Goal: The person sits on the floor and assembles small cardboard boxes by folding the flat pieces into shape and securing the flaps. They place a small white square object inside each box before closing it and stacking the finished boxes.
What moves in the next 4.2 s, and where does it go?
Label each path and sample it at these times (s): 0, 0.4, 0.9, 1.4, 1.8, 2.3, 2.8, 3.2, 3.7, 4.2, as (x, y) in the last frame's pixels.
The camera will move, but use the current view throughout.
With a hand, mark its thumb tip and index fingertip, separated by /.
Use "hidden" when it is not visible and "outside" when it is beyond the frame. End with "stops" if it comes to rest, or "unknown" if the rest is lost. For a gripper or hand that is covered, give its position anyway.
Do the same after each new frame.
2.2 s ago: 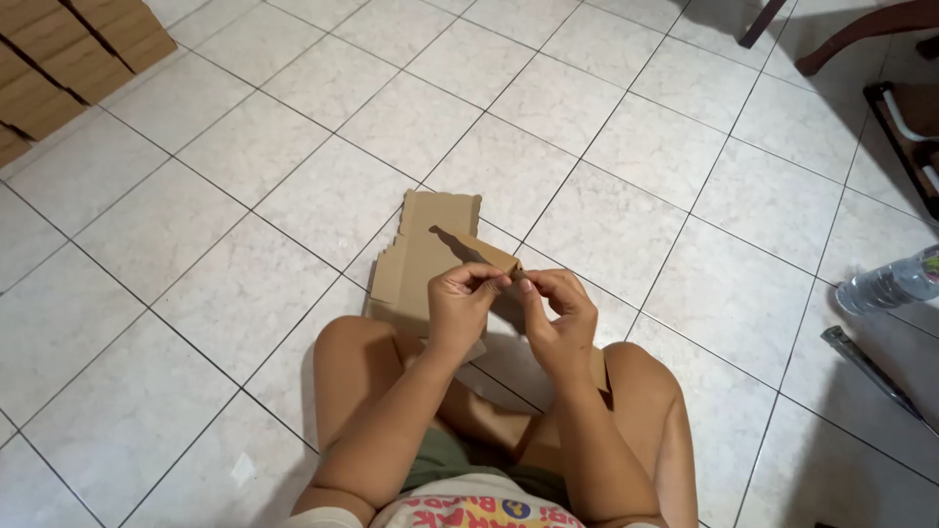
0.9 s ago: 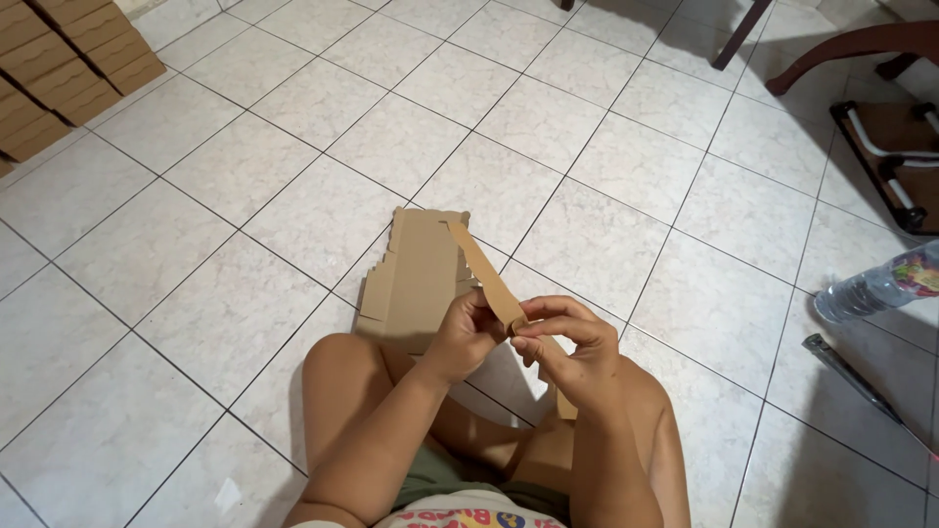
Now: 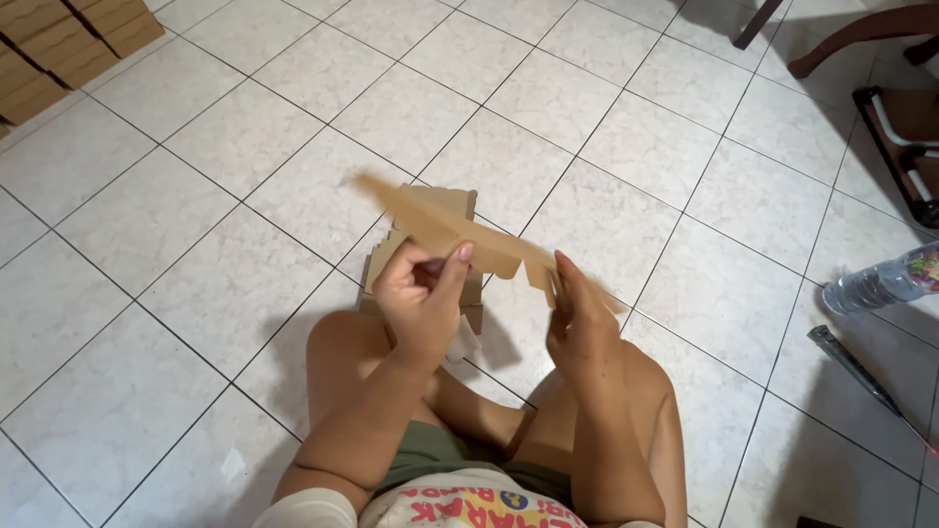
brown cardboard box with scalloped lid: (477, 246) (447, 240) (456, 252) (445, 267) (440, 286) (441, 292) (439, 313) (432, 282) (524, 243) (709, 297)
left hand: (465, 249)/(455, 265) (527, 266)/(515, 278) (522, 279)/(509, 266) (518, 298)/(508, 283) (458, 314)/(447, 297) (447, 334)/(436, 312) (457, 336)/(449, 310) (534, 325)/(529, 290) (547, 344)/(544, 300) (633, 371)/(635, 367)
right hand: (559, 312)/(561, 254) (572, 289)/(540, 266) (556, 271)/(559, 278) (540, 282)/(536, 276) (539, 283)/(536, 277) (536, 286)/(532, 281) (514, 302)/(520, 293) (493, 326)/(518, 305) (579, 263)/(593, 264) (723, 364)/(729, 351)

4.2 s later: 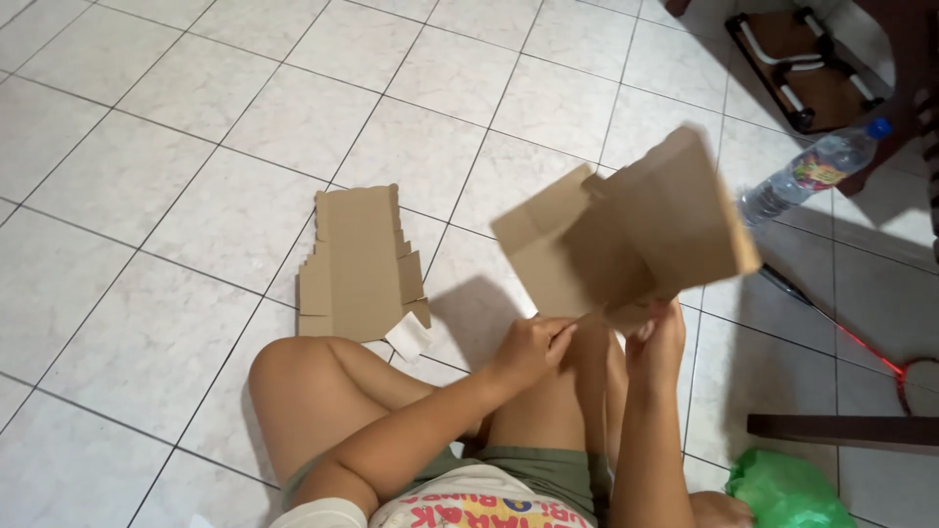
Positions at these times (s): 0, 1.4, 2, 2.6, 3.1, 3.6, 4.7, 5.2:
brown cardboard box with scalloped lid: (631, 242) (547, 275) (526, 291) (494, 304) (508, 253) (516, 279) (501, 285) (499, 302)
left hand: (575, 329)/(577, 325) (581, 325)/(568, 322) (561, 337)/(578, 323) (544, 362)/(544, 346) (495, 284)/(496, 273) (514, 294)/(501, 277) (524, 302)/(521, 304) (533, 313)/(528, 310)
right hand: (656, 301)/(660, 287) (586, 337)/(588, 335) (558, 336)/(581, 333) (582, 268)/(585, 246) (530, 323)/(569, 273) (546, 313)/(529, 300) (533, 310)/(537, 303) (540, 314)/(544, 306)

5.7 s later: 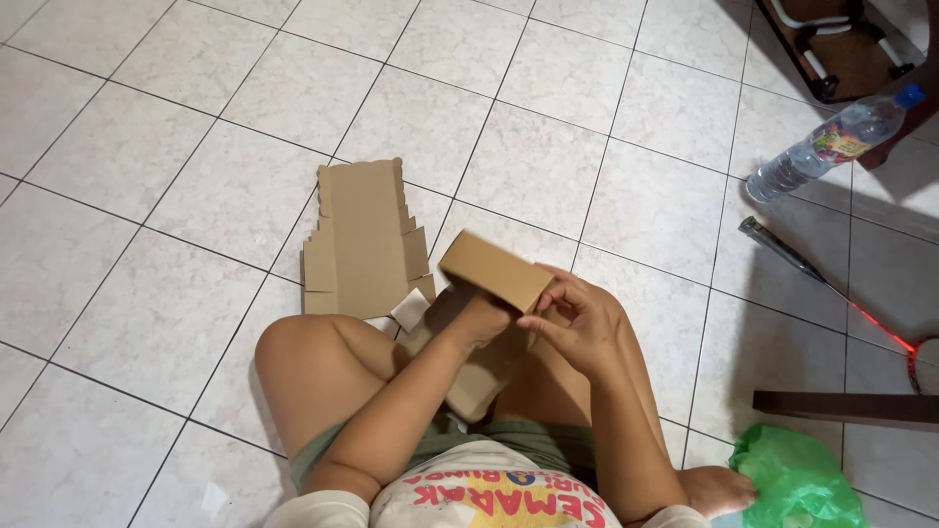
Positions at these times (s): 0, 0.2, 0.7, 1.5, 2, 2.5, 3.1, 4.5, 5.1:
brown cardboard box with scalloped lid: (491, 293) (497, 296) (554, 279) (546, 293) (544, 297) (543, 295) (540, 298) (572, 283) (530, 288)
left hand: (528, 306)/(536, 292) (541, 301)/(538, 315) (572, 345)/(574, 343) (584, 318)/(571, 330) (581, 310)/(578, 320) (606, 330)/(581, 313) (582, 319)/(567, 322) (574, 369)/(579, 366) (575, 362)/(571, 357)
right hand: (521, 323)/(539, 311) (527, 312)/(562, 283) (600, 295)/(639, 256) (605, 331)/(603, 321) (602, 321)/(599, 317) (592, 330)/(593, 321) (577, 348)/(584, 369) (583, 362)/(582, 382) (583, 351)/(584, 355)

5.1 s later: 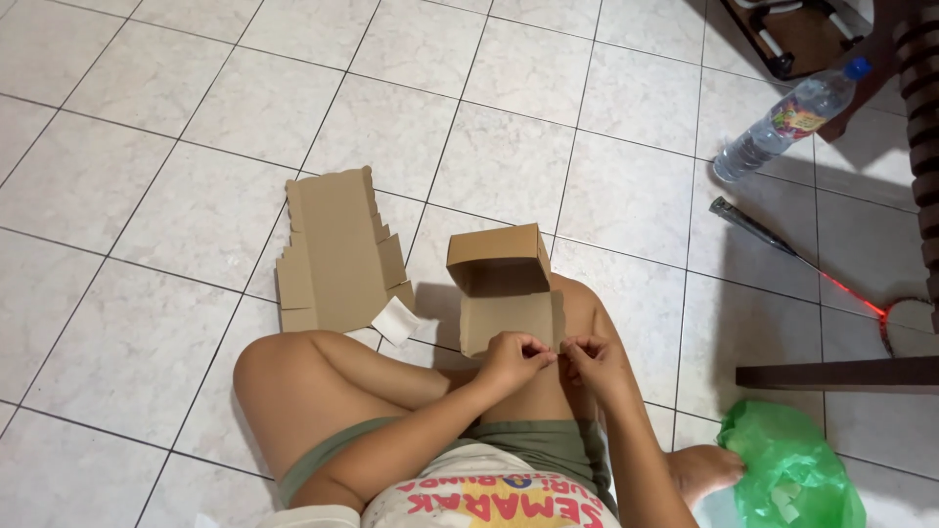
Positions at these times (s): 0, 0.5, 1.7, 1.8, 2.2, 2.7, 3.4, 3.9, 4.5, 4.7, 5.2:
brown cardboard box with scalloped lid: (505, 286) (501, 288) (498, 305) (493, 307) (498, 308) (485, 317) (460, 322) (498, 267) (463, 208) (463, 219) (442, 213)
left hand: (553, 356)/(549, 351) (550, 355)/(547, 351) (539, 368)/(532, 372) (541, 368)/(533, 372) (537, 363)/(534, 372) (544, 377)/(531, 376) (521, 357)/(522, 358) (495, 203)/(509, 199) (432, 206)/(435, 187) (438, 227)/(434, 207) (395, 334)/(371, 302)
right hand: (562, 345)/(563, 348) (558, 339)/(557, 344) (539, 375)/(538, 376) (537, 373)/(537, 373) (543, 371)/(545, 373) (540, 381)/(538, 377) (520, 368)/(534, 358) (550, 259)/(596, 218) (515, 229)/(511, 215) (516, 231)/(510, 220) (508, 236)/(543, 210)

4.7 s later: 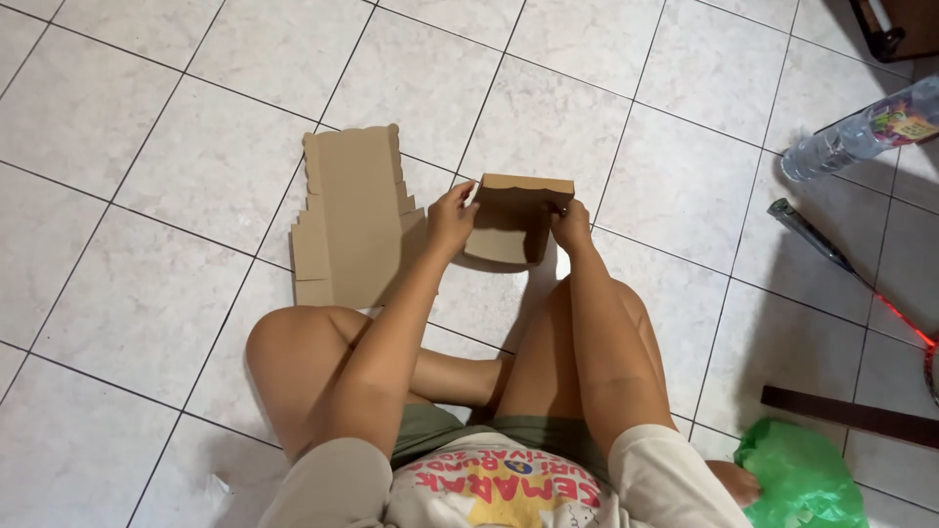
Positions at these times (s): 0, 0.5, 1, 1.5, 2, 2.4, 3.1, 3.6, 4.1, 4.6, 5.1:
brown cardboard box with scalloped lid: (518, 220) (498, 217) (498, 217) (498, 217) (498, 217) (498, 217) (498, 219) (543, 222) (581, 314) (600, 363) (593, 304)
small white square: hidden (422, 293) (471, 247) (493, 243) (484, 229) (484, 232) (488, 236) (519, 248) hidden hidden hidden
left hand: (475, 206)/(474, 183) (417, 311)/(394, 275) (460, 266)/(453, 254) (479, 255)/(459, 232) (479, 231)/(470, 223) (471, 227)/(468, 222) (471, 215)/(456, 198) (474, 199)/(476, 184) (459, 258)/(483, 230) (550, 414)/(550, 318) (468, 366)/(490, 232)
right hand: (557, 214)/(552, 200) (551, 223)/(593, 196) (494, 268)/(506, 228) (507, 238)/(504, 232) (495, 242)/(504, 217) (493, 241)/(502, 210) (513, 227)/(513, 209) (573, 295)/(602, 237) (597, 363)/(695, 289) (624, 355)/(627, 329) (634, 316)/(657, 315)

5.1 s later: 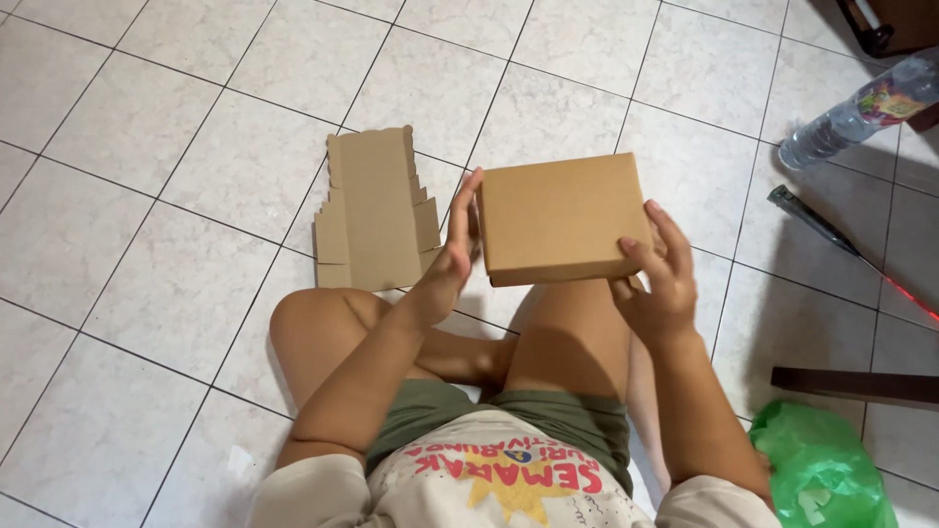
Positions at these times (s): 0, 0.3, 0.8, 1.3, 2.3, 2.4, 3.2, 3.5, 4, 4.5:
brown cardboard box with scalloped lid: (563, 219) (523, 198) (622, 178) (651, 190) stops
flat die-cut cardboard box blank: (374, 211) (374, 211) (374, 211) (374, 211) (366, 209) (358, 198) (423, 233) (401, 258) (403, 237) (399, 220)
left hand: (453, 261)/(477, 170) (492, 224)/(449, 154) (477, 249)/(460, 217) (474, 262)/(464, 242) (388, 228)/(395, 236) (363, 220)/(368, 224) (451, 252)/(443, 240) (401, 235)/(395, 265) (422, 230)/(432, 237) (431, 228)/(437, 239)
right hand: (612, 253)/(628, 240) (580, 249)/(617, 197) (647, 182)/(665, 181) (678, 182)/(716, 196) (411, 259)/(402, 238) (404, 267)/(402, 248) (454, 171)/(466, 184) (407, 260)/(386, 262) (452, 218)/(457, 219) (464, 227)/(462, 226)

